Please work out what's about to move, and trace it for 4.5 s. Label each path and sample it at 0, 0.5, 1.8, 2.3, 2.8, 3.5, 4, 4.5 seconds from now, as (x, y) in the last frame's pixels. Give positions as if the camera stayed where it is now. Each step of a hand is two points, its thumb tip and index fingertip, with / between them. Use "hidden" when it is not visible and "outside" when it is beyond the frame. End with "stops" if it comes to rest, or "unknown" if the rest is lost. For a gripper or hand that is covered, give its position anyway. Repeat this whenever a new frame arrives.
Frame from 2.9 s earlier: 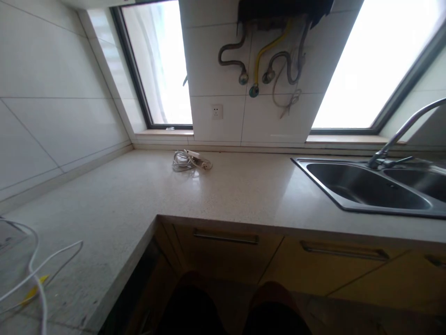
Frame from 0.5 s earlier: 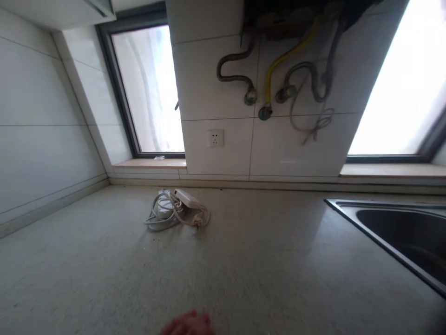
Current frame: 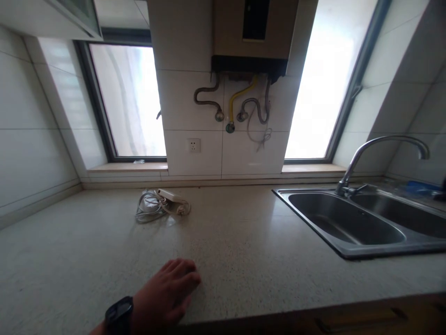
left hand: (182, 301)/(200, 285) (186, 287)/(197, 281) (196, 226)/(197, 228) stops

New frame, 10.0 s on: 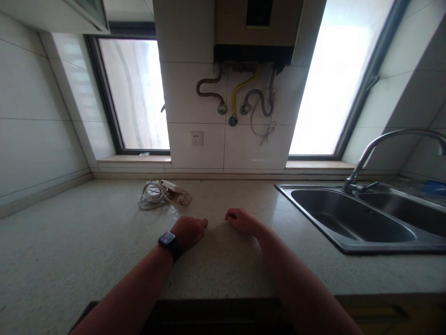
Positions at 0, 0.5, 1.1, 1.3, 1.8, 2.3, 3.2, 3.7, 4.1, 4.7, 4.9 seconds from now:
left hand: (203, 229)/(203, 229) (204, 230)/(204, 230) (202, 228)/(204, 229) (201, 227)/(204, 227) (190, 212)/(196, 206) (188, 211)/(191, 208) (188, 211)/(191, 211) stops
right hand: (230, 220)/(226, 220) (230, 221)/(225, 221) (229, 221)/(225, 221) (229, 219)/(225, 220) (234, 214)/(230, 201) (236, 217)/(233, 208) (236, 219)/(233, 209) unknown

